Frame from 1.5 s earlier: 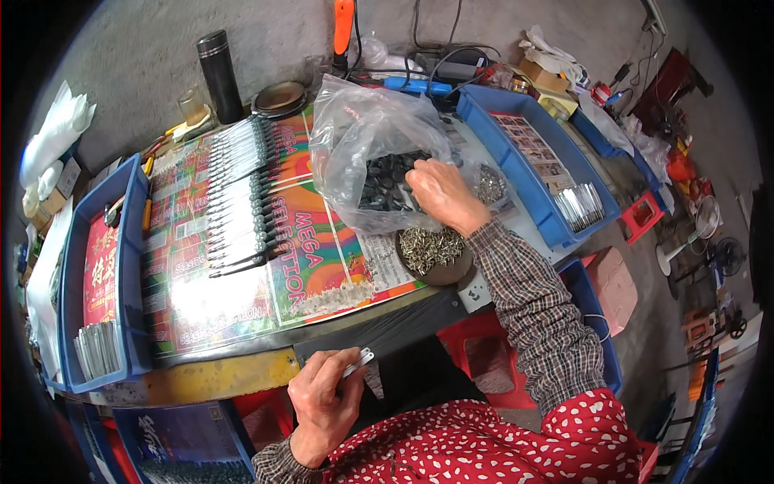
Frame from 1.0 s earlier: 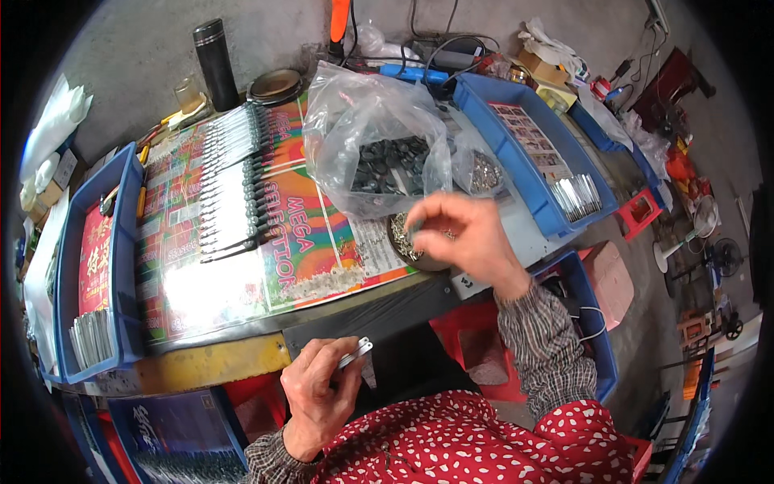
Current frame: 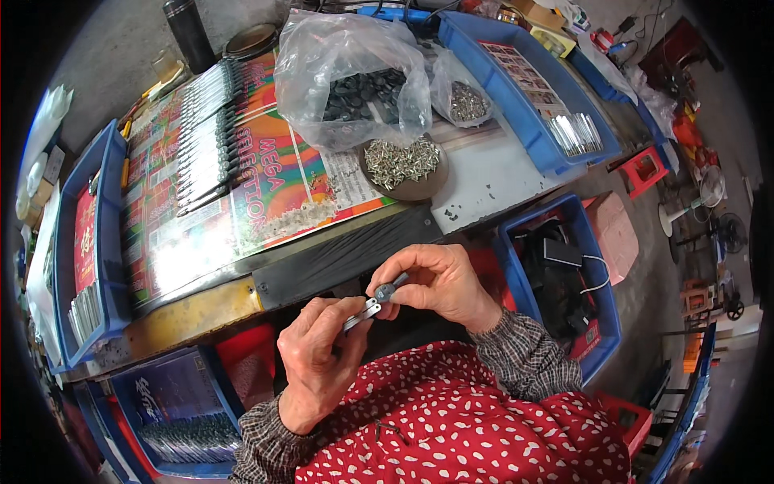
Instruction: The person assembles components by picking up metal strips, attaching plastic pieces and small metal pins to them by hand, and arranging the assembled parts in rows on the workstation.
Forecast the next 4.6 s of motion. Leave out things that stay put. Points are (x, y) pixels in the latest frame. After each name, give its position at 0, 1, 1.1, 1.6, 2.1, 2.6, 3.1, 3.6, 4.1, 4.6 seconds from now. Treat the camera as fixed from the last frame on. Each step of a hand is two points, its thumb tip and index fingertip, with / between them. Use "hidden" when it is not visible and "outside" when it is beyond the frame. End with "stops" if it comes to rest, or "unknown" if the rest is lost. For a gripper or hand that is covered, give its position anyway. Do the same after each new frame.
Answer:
silver metal strip: (359, 317) (352, 332) (352, 332) (350, 329) (349, 314) (332, 305) (332, 307) (342, 313) (352, 319) (353, 318)
dark plastic piece: (388, 289) (372, 316) (373, 316) (371, 314) (370, 299) (351, 291) (352, 292) (363, 297) (364, 308) (357, 312)
small metal pin: hidden hidden hidden hidden hidden hidden hidden (378, 270) (360, 301) hidden
left hand: (359, 323)/(360, 303) (362, 329)/(358, 314) (361, 330)/(358, 315) (359, 327)/(356, 311) (357, 313)/(354, 296) (340, 307)/(335, 288) (341, 310)/(334, 291) (351, 317)/(344, 298) (356, 321)/(352, 301) (353, 323)/(352, 303)
right hand: (387, 295)/(376, 281) (376, 320)/(367, 308) (376, 321)/(367, 309) (376, 318)/(367, 306) (388, 290)/(381, 271) (412, 212)/(417, 181) (414, 209)/(418, 189) (384, 266)/(390, 259) (366, 302)/(370, 292) (368, 316)/(366, 299)

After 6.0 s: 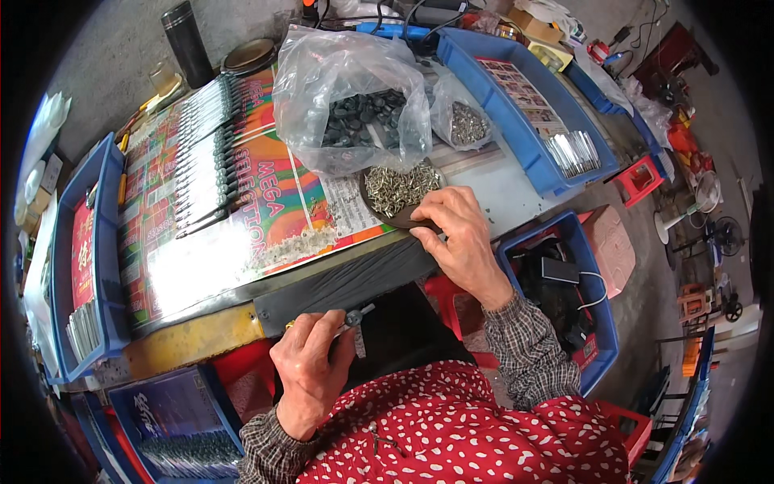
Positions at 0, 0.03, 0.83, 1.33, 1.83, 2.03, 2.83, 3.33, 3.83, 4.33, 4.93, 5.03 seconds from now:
silver metal strip: (340, 329) (340, 329) (355, 342) (351, 347) (353, 346) (311, 310) (194, 180) hidden hidden hidden hidden hidden
dark plastic piece: (357, 316) (357, 316) (363, 333) (368, 335) (362, 334) (356, 328) (206, 164) (217, 136) (221, 132) hidden hidden hidden
left hand: (344, 336)/(339, 317) (344, 336)/(339, 318) (360, 344)/(355, 325) (362, 349)/(355, 331) (358, 348)/(354, 328) (350, 345)/(349, 325) (192, 184)/(194, 171) (208, 145)/(212, 129) (212, 139)/(220, 124) (204, 166)/(209, 147) (105, 279)/(105, 270) (93, 292)/(91, 282)
right hand: (416, 233)/(419, 213) (416, 233)/(419, 216) (371, 326)/(370, 315) (376, 334)/(379, 324) (380, 345)/(373, 330) (377, 344)/(365, 328) (378, 273)/(376, 263) (376, 278)/(375, 267) (376, 276)/(374, 266) (377, 274)/(374, 264) (384, 261)/(382, 254) (384, 261)/(381, 253)

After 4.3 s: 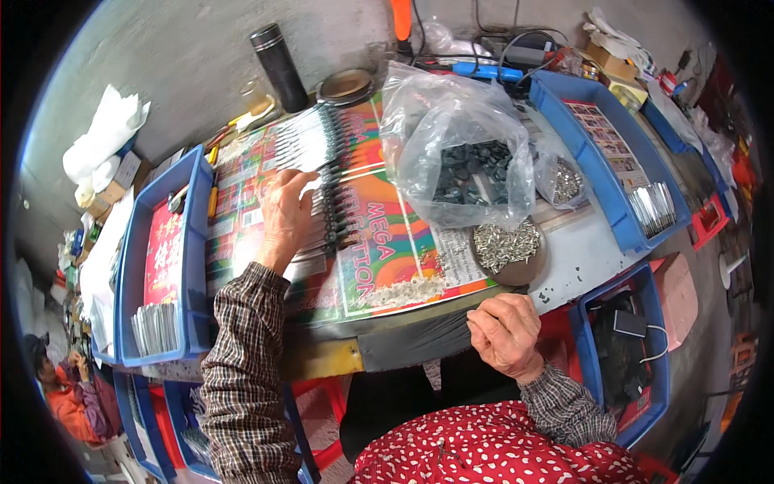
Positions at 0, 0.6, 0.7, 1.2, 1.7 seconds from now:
left hand: (307, 193)/(313, 176) (192, 286)/(193, 278) (173, 293)/(173, 283) (170, 299)/(167, 298) (156, 295)/(153, 291)
right hand: (474, 321)/(473, 313) (481, 309)/(481, 304) (481, 309)/(480, 303) (479, 312)/(479, 309) (590, 248)/(595, 245)

